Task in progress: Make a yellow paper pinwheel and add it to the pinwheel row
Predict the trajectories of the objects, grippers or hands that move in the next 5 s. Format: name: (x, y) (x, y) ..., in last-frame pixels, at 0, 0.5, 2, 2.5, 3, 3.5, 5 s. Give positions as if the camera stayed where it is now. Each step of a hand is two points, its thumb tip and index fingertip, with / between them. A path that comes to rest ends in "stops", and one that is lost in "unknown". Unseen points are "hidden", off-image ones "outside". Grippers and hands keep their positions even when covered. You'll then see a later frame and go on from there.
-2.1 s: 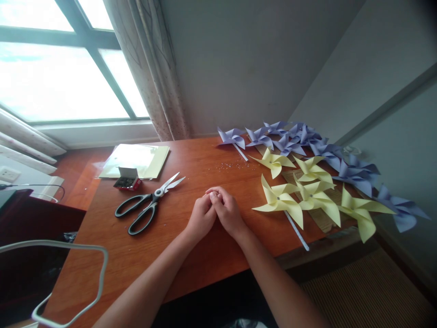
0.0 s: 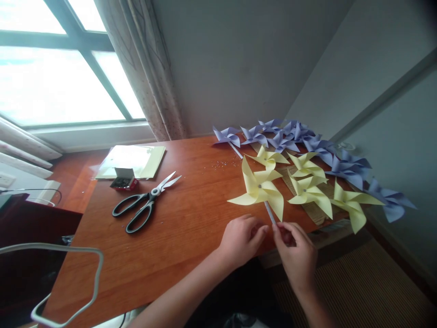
yellow paper pinwheel: (259, 188) (240, 184) (246, 197) (279, 213) (305, 233) (334, 257) (353, 242)
pale purple paper stick: (271, 216) (255, 217) hidden (153, 182) (142, 185) stops
left hand: (265, 229)/(265, 234) (255, 213)/(255, 218) (224, 216)/(224, 222) (149, 193)/(143, 193) (290, 241)/(290, 231) (312, 249)/(317, 251) (314, 234)/(315, 220)
right hand: (276, 227)/(276, 228) (266, 227)/(262, 222) (251, 194)/(251, 186) (283, 210)/(281, 199) (299, 233)/(300, 232) (319, 253)/(317, 252) (354, 240)/(349, 234)

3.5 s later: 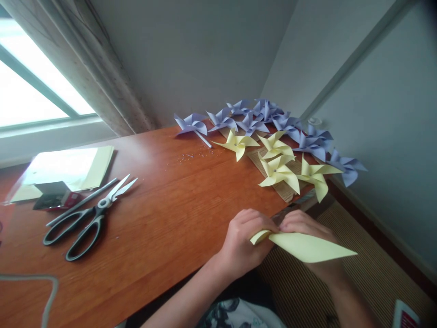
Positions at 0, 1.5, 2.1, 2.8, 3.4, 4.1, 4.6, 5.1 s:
yellow paper pinwheel: (294, 243) (316, 215) (303, 211) (299, 206) (297, 204) stops
left hand: (276, 236)/(280, 237) (284, 214)/(285, 200) (290, 219)/(293, 204) stops
right hand: (284, 237)/(281, 238) (317, 213)/(314, 207) (305, 211)/(301, 203) (297, 206)/(299, 200) (295, 204)/(296, 199) stops

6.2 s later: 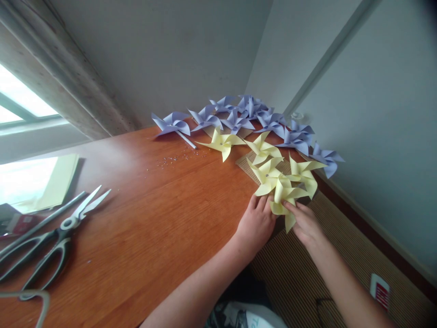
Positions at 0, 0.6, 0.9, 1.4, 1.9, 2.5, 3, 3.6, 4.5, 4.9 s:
yellow paper pinwheel: (284, 198) (283, 198) (284, 198) (282, 199) (282, 198) (282, 199) (281, 196) (276, 191) stops
left hand: (276, 218)/(279, 203) (277, 217)/(279, 202) (273, 216)/(275, 202) (279, 231)/(283, 215) (271, 231)/(277, 213) (252, 225)/(261, 210) (249, 226)/(257, 212) (249, 227)/(257, 212) (210, 214)/(216, 210) (87, 223)/(96, 214)
right hand: (280, 200)/(281, 196) (279, 202)/(280, 197) (278, 201)/(280, 197) (277, 201)/(278, 197) (279, 199)/(280, 198) (285, 202)/(285, 200) (288, 197)/(285, 198) (283, 194)/(284, 193) (208, 196)/(207, 206) (143, 191)/(144, 198)

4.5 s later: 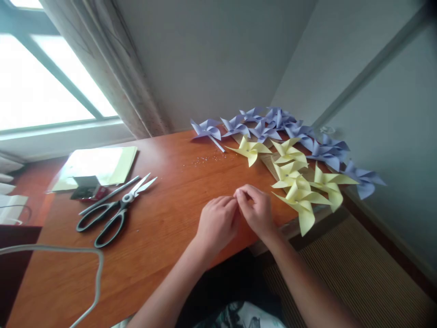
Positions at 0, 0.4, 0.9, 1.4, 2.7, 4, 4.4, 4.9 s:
yellow square paper sheet: hidden hidden hidden hidden hidden hidden (129, 156) (188, 187)
left hand: (236, 210)/(241, 207) (143, 198)/(148, 192) (136, 204)/(139, 199) (170, 194)/(175, 189) (181, 193)/(188, 184) unknown
right hand: (238, 192)/(236, 201) (181, 181)/(181, 187) (184, 183)/(184, 188) (179, 183)/(176, 188) (186, 186)/(179, 187) (184, 185)/(178, 186) (184, 184)/(179, 185) (208, 156)/(203, 157)

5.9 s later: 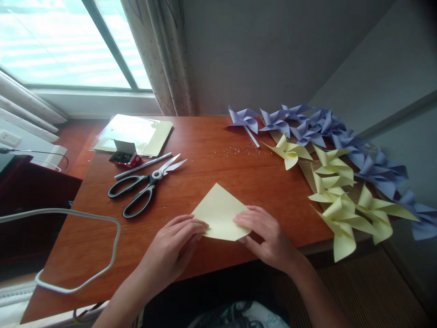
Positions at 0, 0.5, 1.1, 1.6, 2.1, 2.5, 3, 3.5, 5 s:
yellow square paper sheet: (218, 215) (218, 206) (214, 205) (212, 203) (212, 201) (225, 202) (224, 206) stops
left hand: (198, 234)/(207, 235) (216, 243)/(224, 218) (236, 247)/(232, 216) (238, 247)/(232, 214) (237, 241)/(229, 210) (229, 218)/(223, 193) (223, 191)/(221, 197) stops
right hand: (241, 239)/(232, 224) (240, 215)/(234, 204) (236, 200)/(230, 196) (221, 189)/(210, 180) (217, 189)/(211, 174) (223, 190)/(219, 189) (224, 190)/(224, 190) stops

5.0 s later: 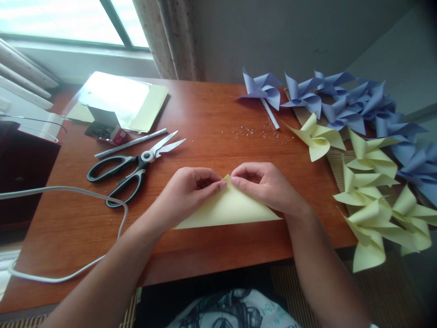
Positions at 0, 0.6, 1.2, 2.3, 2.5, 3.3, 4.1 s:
yellow square paper sheet: (227, 207) (227, 207) (226, 207) (230, 200) (225, 189) stops
left hand: (228, 186)/(225, 192) (230, 186)/(225, 193) (227, 188)/(222, 194) (225, 187)/(225, 177) (246, 222)/(243, 202) (242, 231)/(239, 201) (251, 243)/(239, 203)
right hand: (231, 180)/(231, 186) (231, 180)/(229, 185) (230, 183)/(229, 185) (229, 175)/(228, 180) (231, 173)/(229, 179) (229, 171)/(228, 177) (229, 171)/(226, 175)

